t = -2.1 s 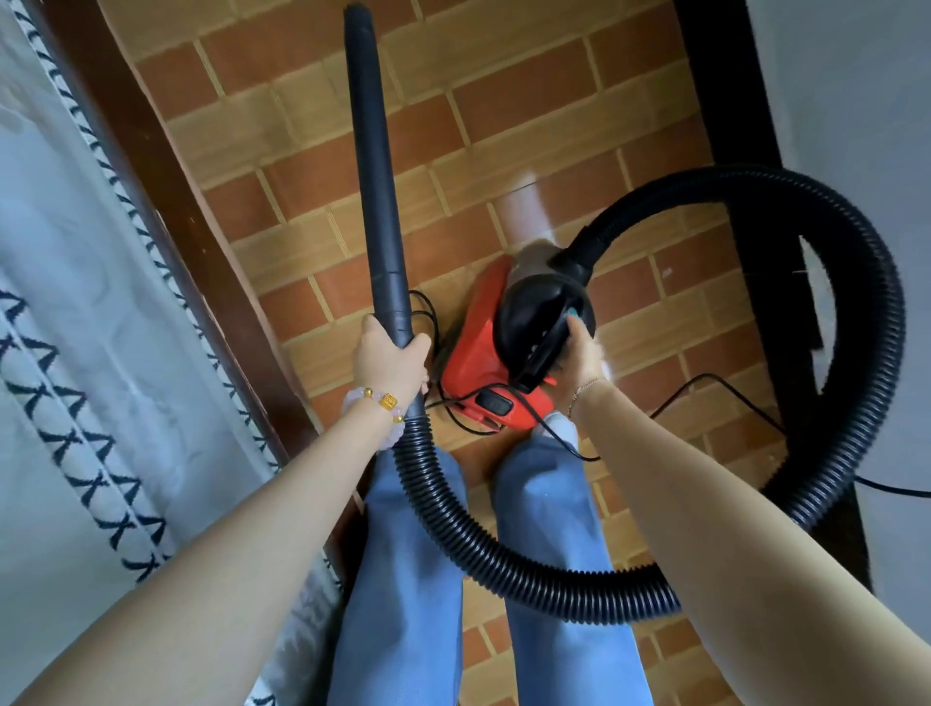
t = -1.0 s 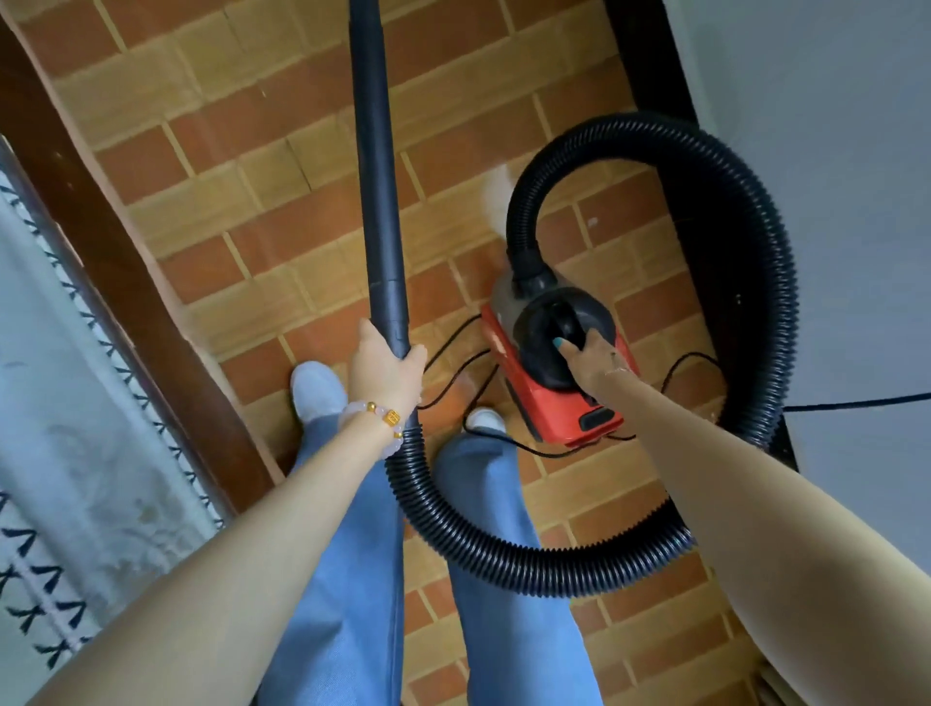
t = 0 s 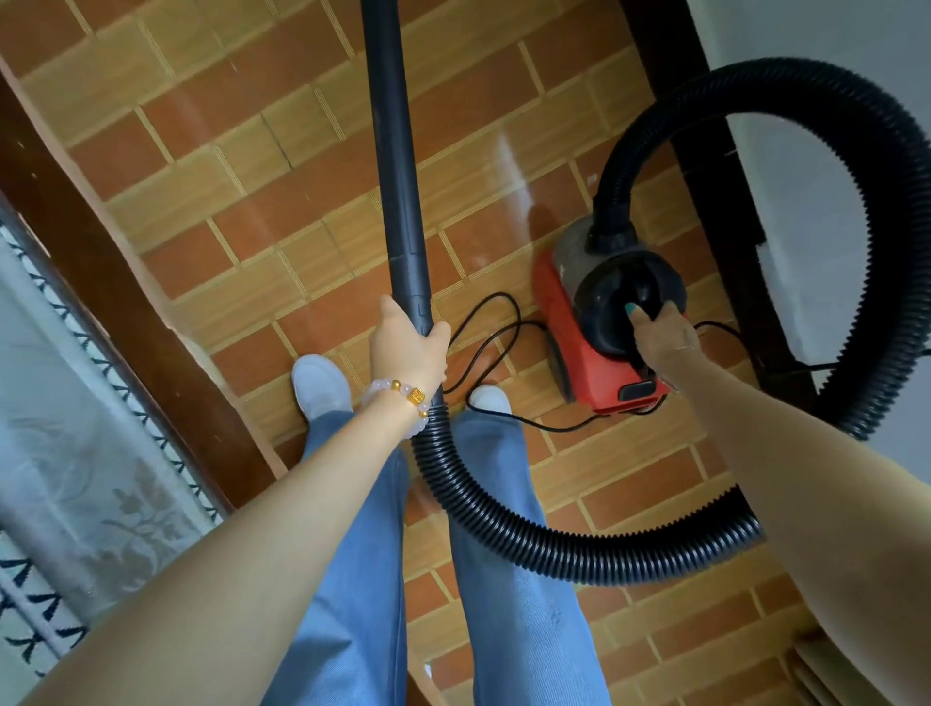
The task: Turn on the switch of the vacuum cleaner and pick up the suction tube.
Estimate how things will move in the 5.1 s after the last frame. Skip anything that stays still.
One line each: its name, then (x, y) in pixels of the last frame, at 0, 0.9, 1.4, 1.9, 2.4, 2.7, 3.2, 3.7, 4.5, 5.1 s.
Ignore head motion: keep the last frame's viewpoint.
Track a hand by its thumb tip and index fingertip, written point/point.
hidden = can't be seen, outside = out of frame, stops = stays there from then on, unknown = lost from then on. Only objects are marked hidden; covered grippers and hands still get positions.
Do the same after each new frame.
red and black vacuum cleaner body: (608, 317) (595, 336) (611, 273) (598, 214) (598, 334) (608, 356) (598, 343) stops
black suction tube with ribbed hose: (399, 189) (394, 213) (375, 149) (353, 120) (357, 172) (397, 207) (372, 183) (529, 105) (537, 191) (496, 194)
left hand: (432, 323)/(415, 308) (431, 343)/(411, 327) (429, 293)/(410, 282) (415, 260)/(398, 247) (413, 310)/(395, 300) (436, 343)/(415, 327) (441, 348)/(413, 326) (556, 320)/(529, 275) (547, 340)/(538, 319) (522, 345)/(507, 326)
right hand: (632, 305)/(665, 304) (624, 352)/(650, 334) (645, 264)/(681, 254) (637, 208)/(668, 183) (631, 342)/(654, 311) (643, 378)/(670, 357) (642, 371)/(653, 331) (662, 446)/(655, 440) (619, 458)/(645, 422) (631, 454)/(621, 453)

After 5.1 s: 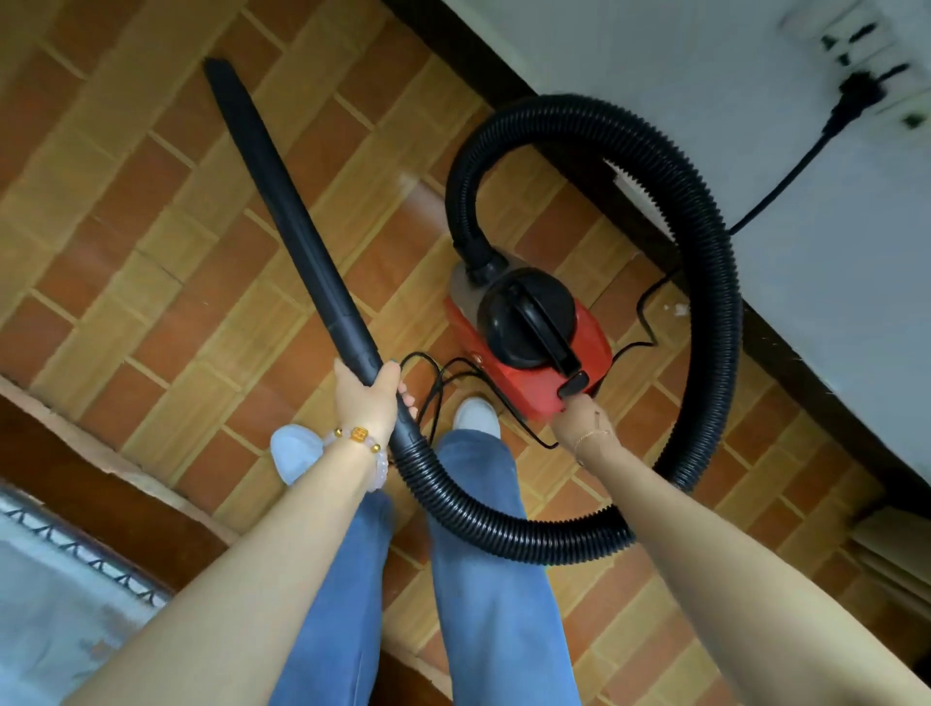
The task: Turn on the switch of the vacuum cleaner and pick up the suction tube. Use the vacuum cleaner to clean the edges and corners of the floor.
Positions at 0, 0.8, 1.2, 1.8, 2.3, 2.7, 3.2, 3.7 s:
black suction tube with ribbed hose: (305, 247) outside outside outside outside outside outside outside
left hand: (393, 364)/(375, 353) outside/(34, 299) outside outside outside outside outside outside
right hand: (557, 419)/(551, 422) outside outside outside outside outside outside outside

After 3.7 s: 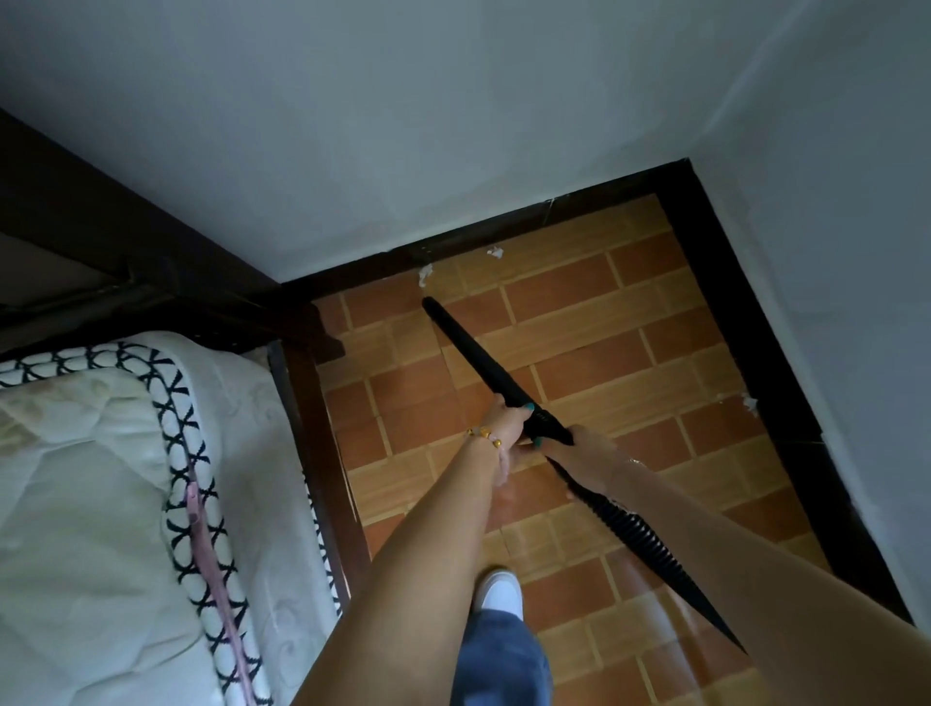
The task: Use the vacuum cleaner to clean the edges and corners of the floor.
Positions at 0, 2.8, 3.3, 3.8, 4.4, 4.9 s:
black suction tube with ribbed hose: (480, 360) (927, 584) outside (925, 687) outside outside
right hand: (536, 441)/(549, 459) (894, 653)/(894, 677) (915, 689)/(900, 705) outside outside outside

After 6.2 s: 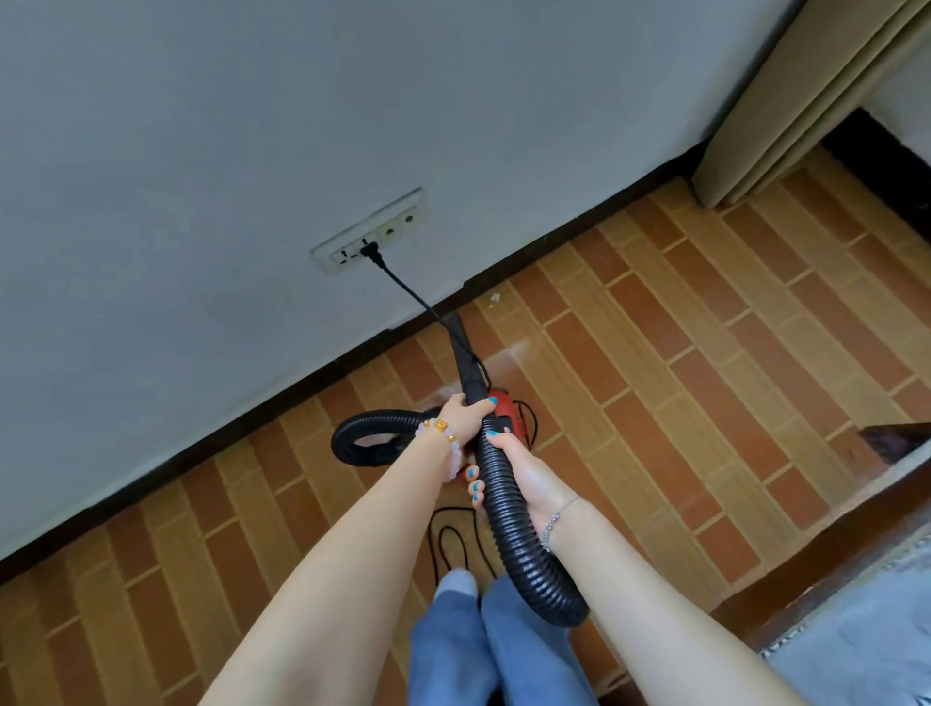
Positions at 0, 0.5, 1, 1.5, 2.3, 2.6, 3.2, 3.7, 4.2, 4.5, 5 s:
black suction tube with ribbed hose: (467, 367) (499, 353) (516, 337) (514, 331) (377, 409) (329, 454) (272, 396) (686, 257) outside outside outside
left hand: (502, 400)/(488, 408) (527, 395)/(505, 385) (528, 368)/(514, 367) (530, 358)/(509, 358) (436, 448)/(408, 440) (407, 510)/(373, 480) (413, 556)/(341, 478) (669, 456)/(618, 359) (913, 387)/(908, 288) (901, 408)/(876, 369) (868, 284)/(857, 270)
right hand: (479, 437)/(468, 461) (518, 414)/(510, 443) (523, 378)/(518, 399) (520, 369)/(513, 390) (424, 503)/(418, 559) (382, 618)/(372, 693) (438, 685)/outside (761, 443)/(673, 448) (925, 254)/(924, 281) outside outside

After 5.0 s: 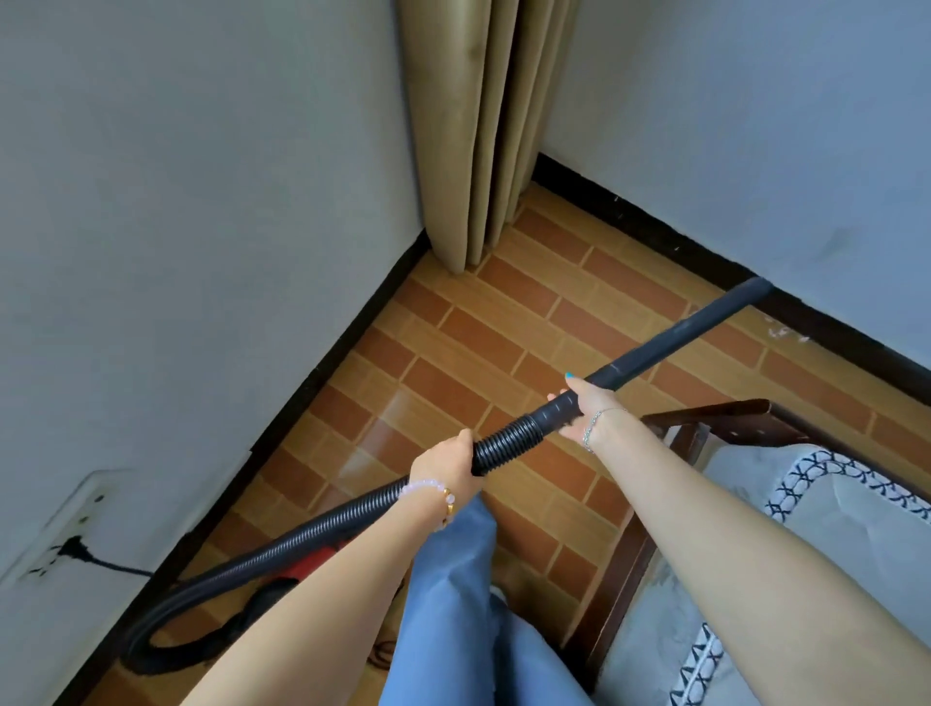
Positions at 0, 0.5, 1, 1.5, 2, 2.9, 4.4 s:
red and black vacuum cleaner body: (288, 585) (288, 585) (288, 585) (288, 585) (288, 585) (288, 585) (374, 528)
black suction tube with ribbed hose: (662, 344) (618, 290) (611, 270) (574, 248) (507, 298) (370, 390) (430, 405)
left hand: (476, 466)/(469, 451) (507, 421)/(503, 412) (538, 360)/(531, 357) (552, 345)/(540, 342) (473, 407)/(463, 402) (429, 570)/(415, 573) (356, 548)/(336, 553)
right hand: (561, 376)/(563, 385) (574, 328)/(573, 337) (561, 310)/(565, 315) (552, 295)/(554, 300) (484, 350)/(487, 354) (396, 487)/(399, 483) (453, 468)/(456, 464)

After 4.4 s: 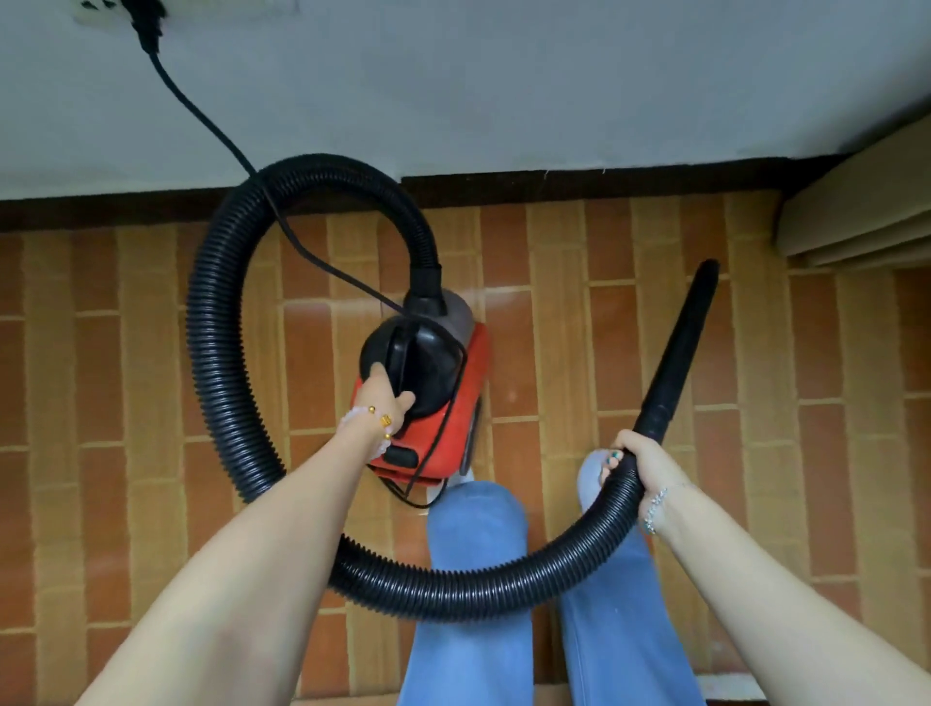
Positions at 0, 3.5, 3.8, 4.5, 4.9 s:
red and black vacuum cleaner body: (425, 386) (535, 372) stops
black suction tube with ribbed hose: (678, 357) outside (876, 299) (713, 326) (698, 312)
left hand: (404, 393)/(379, 372) (657, 513)/(650, 468) (659, 550)/(601, 504) (549, 397)/(523, 366) (540, 375)/(527, 348)

